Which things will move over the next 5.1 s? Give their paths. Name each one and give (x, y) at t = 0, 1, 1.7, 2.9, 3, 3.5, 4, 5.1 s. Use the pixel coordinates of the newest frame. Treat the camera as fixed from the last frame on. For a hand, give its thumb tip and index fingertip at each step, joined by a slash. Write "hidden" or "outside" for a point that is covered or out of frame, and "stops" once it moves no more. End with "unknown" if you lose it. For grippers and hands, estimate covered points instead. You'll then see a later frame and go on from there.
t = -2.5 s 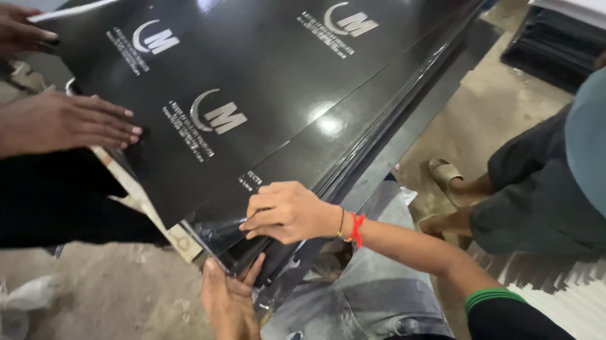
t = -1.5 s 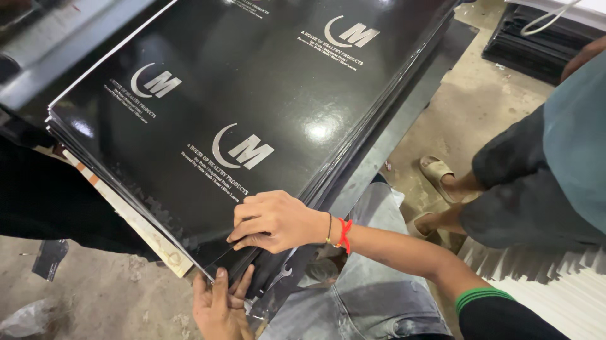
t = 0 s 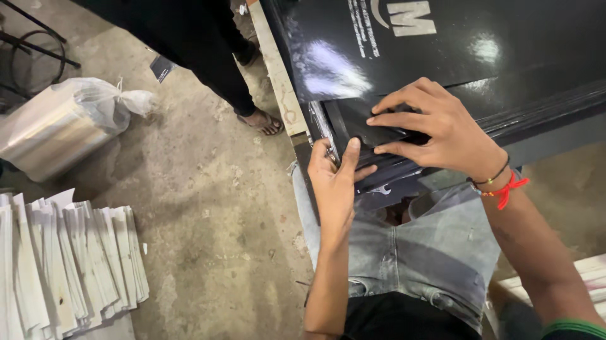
glossy black printed sheet: (492, 94) (475, 36) (473, 32) hidden hidden hidden hidden hidden
glossy black printed sheet: hidden hidden hidden (459, 63) (453, 51) outside (445, 29) (442, 18)
left hand: (354, 140)/(350, 138) (355, 145)/(356, 143) (354, 140)/(354, 137) (350, 138)/(351, 138) (351, 137)/(352, 136) (354, 138)/(355, 142) (354, 143)/(357, 139) (343, 146)/(352, 137)
right hand: (383, 152)/(375, 122) (399, 123)/(401, 114) (373, 124)/(361, 108) (403, 112)/(410, 107) (406, 107)/(414, 106) (496, 56)/(492, 58) (386, 114)/(360, 100) (381, 138)/(379, 128)

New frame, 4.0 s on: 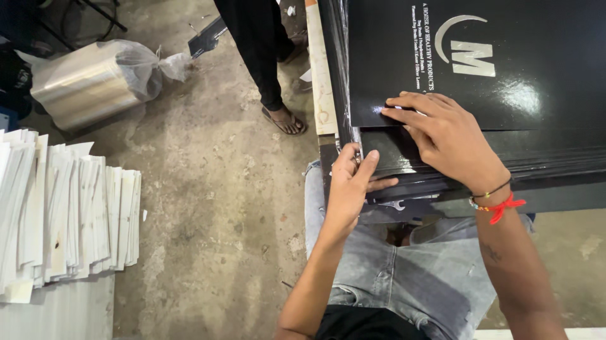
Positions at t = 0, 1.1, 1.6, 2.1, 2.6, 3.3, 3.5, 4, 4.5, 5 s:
glossy black printed sheet: hidden (510, 121) (486, 74) (516, 42) (480, 65) (455, 60) (455, 60) hidden hidden hidden
glossy black printed sheet: hidden hidden hidden hidden hidden (400, 145) (401, 144) (465, 77) (462, 63) (492, 53)
left hand: (375, 152)/(378, 149) (366, 153)/(373, 147) (372, 151)/(374, 145) (374, 151)/(376, 151) (372, 151)/(376, 145) (378, 147)/(374, 153) (379, 146)/(373, 157) (377, 148)/(372, 156) (361, 141)/(367, 155) (375, 152)/(377, 149)
right hand: (411, 128)/(389, 112) (404, 150)/(404, 139) (414, 132)/(413, 121) (493, 85)/(492, 77) (409, 126)/(382, 112) (390, 167)/(387, 128) (390, 171)/(387, 124) (392, 167)/(392, 133) (425, 127)/(422, 118) (421, 123)/(403, 116)

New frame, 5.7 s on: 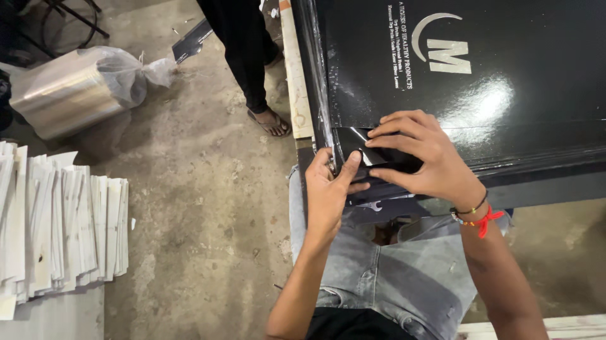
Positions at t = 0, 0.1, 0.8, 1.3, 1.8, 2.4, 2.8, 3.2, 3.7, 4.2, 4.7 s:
glossy black printed sheet: (488, 142) (489, 142) (466, 89) (475, 45) (454, 68) (443, 64) (443, 64) (443, 64) hidden hidden hidden
glossy black printed sheet: hidden hidden hidden hidden hidden (474, 147) (475, 149) (478, 136) (451, 70) (444, 86) (442, 74)
right hand: (378, 172)/(374, 146) (377, 170)/(375, 143) (403, 130)/(407, 128) (486, 92)/(486, 90) (392, 134)/(368, 123) (376, 170)/(378, 144) (378, 170)/(377, 141) (387, 151)/(389, 140) (459, 108)/(468, 127) (382, 143)/(373, 130) (378, 144)/(374, 124)

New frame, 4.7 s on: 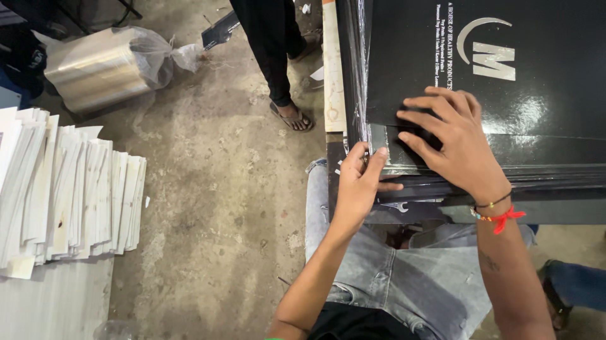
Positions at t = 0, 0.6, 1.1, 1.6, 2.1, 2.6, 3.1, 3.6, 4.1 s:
glossy black printed sheet: (488, 64) (497, 45) (497, 45) hidden hidden hidden hidden hidden hidden
glossy black printed sheet: hidden (512, 147) (509, 137) (501, 75) (508, 33) (483, 61) (498, 39) (498, 39) hidden
glossy black printed sheet: hidden hidden hidden hidden hidden hidden (511, 131) (533, 118) (509, 71)
left hand: (384, 150)/(389, 149) (377, 152)/(387, 150) (392, 146)/(389, 152) (399, 139)/(387, 153) (382, 140)/(377, 153) (385, 144)/(390, 139) (390, 134)/(388, 133) (376, 130)/(373, 143) (382, 145)/(388, 134)
right hand: (405, 137)/(402, 117) (413, 134)/(417, 130) (404, 167)/(408, 135) (408, 157)/(412, 129) (527, 89)/(523, 97) (405, 138)/(392, 119) (405, 157)/(407, 118) (428, 127)/(441, 117) (437, 120)/(446, 115)

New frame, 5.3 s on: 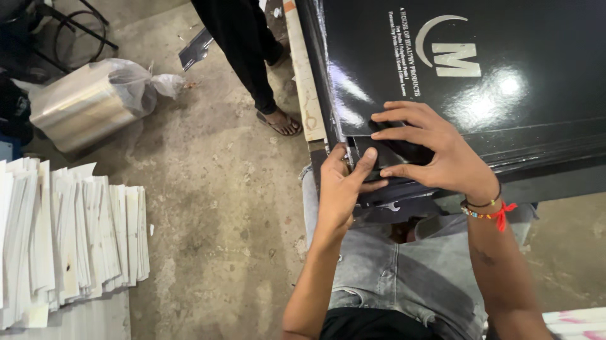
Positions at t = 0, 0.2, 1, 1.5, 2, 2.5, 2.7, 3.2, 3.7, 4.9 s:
glossy black printed sheet: (492, 140) (503, 138) outside outside (495, 14) (493, 20) stops
glossy black printed sheet: hidden hidden hidden hidden hidden (491, 110) (492, 109) (506, 102) (515, 112) (512, 114)
left hand: (371, 150)/(369, 145) (361, 151)/(365, 149) (339, 167)/(344, 149) (351, 158)/(348, 142) (347, 150)/(349, 135) (356, 144)/(356, 138) (356, 142)/(356, 138) (355, 146)/(354, 137) (355, 148)/(354, 138) (362, 146)/(363, 143)
right hand: (385, 178)/(376, 138) (385, 173)/(384, 138) (390, 168)/(391, 152) (398, 124)/(390, 111) (362, 143)/(347, 118) (369, 154)/(361, 122) (372, 163)/(368, 127) (374, 164)/(378, 127) (375, 165)/(378, 129) (377, 164)/(383, 133)

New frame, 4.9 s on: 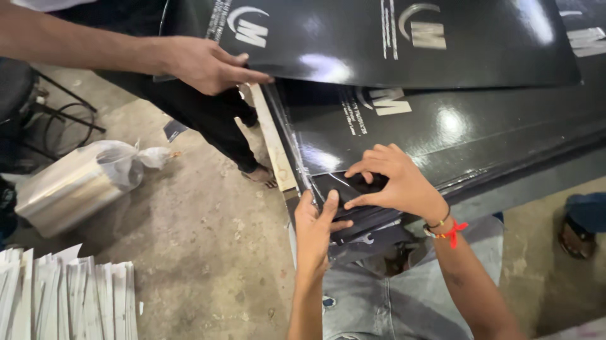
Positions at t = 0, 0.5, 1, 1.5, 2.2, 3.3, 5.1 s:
glossy black printed sheet: (426, 118) (426, 118) (426, 118) (426, 118) (366, 104) (344, 112) (566, 44)
glossy black printed sheet: (454, 159) (450, 165) (447, 164) (449, 168) (436, 173) (349, 162) (462, 170)
left hand: (334, 192)/(335, 188) (330, 191)/(333, 189) (317, 196)/(332, 184) (325, 202)/(332, 184) (306, 172)/(301, 157) (300, 177)/(301, 162) (304, 183)/(298, 175)
right hand: (349, 208)/(351, 180) (357, 202)/(348, 183) (353, 201)/(350, 186) (352, 192)/(355, 183) (353, 177)/(354, 169) (362, 169)/(368, 167) (356, 200)/(364, 193)

